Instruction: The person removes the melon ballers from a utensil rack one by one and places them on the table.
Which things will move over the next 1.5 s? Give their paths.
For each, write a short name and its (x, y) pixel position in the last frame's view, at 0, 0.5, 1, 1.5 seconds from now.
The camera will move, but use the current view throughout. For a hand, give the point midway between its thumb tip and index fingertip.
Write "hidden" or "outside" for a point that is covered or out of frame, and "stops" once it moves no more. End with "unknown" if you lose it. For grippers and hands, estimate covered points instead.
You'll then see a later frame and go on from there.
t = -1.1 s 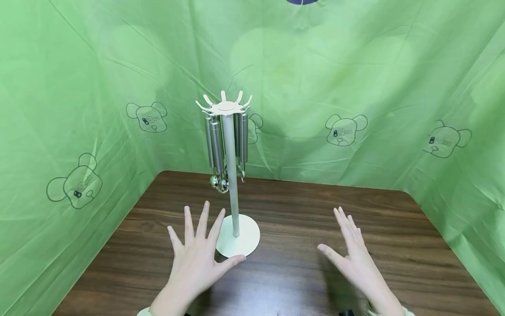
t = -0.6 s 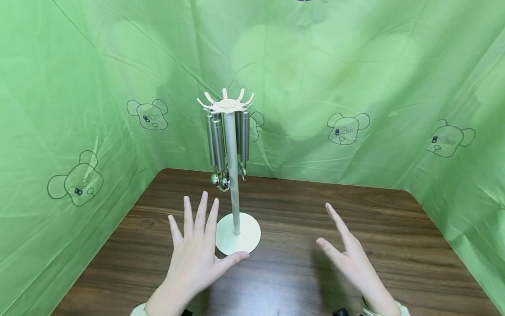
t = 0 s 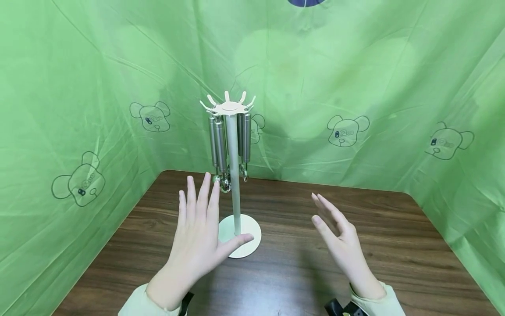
left hand: (231, 211) (240, 185) (249, 157) (255, 125)
right hand: (316, 207) (308, 190) (301, 177) (295, 157)

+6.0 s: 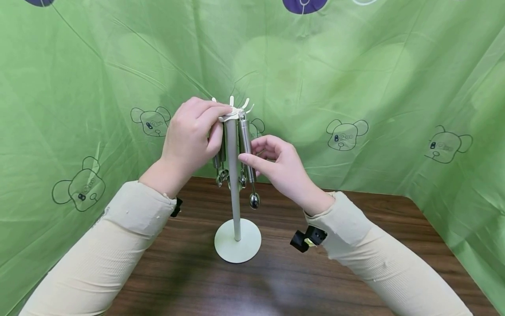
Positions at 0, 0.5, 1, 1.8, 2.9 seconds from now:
stainless steel melon baller: (249, 159) (255, 159) (269, 178) (282, 208) (282, 233)
right hand: (242, 153) (249, 156) (263, 173) (278, 201) (280, 225)

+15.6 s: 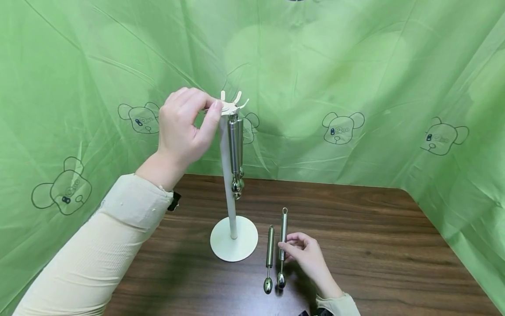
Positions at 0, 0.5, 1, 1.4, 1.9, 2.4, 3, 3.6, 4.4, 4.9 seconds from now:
stainless steel melon baller: (282, 248) (283, 254) (282, 257) stops
right hand: (281, 245) (282, 249) (281, 253) (281, 255) (281, 256) (281, 253) (285, 248) (287, 243) (285, 239) (283, 237)

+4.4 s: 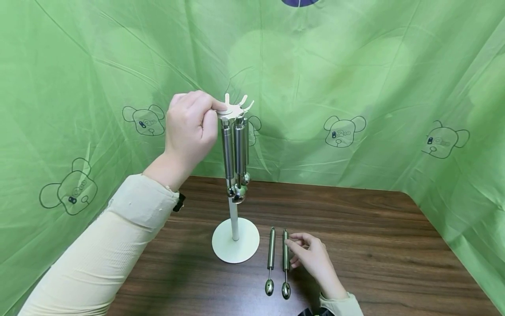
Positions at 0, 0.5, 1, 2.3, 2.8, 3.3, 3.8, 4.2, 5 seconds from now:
stainless steel melon baller: (227, 159) (227, 159) (227, 159) (227, 159) (227, 159) (227, 159) (227, 170) (227, 174) (258, 181)
right hand: (286, 241) (285, 239) (283, 233) (255, 201) (243, 187) (232, 187) (225, 184) (223, 187) (245, 195)

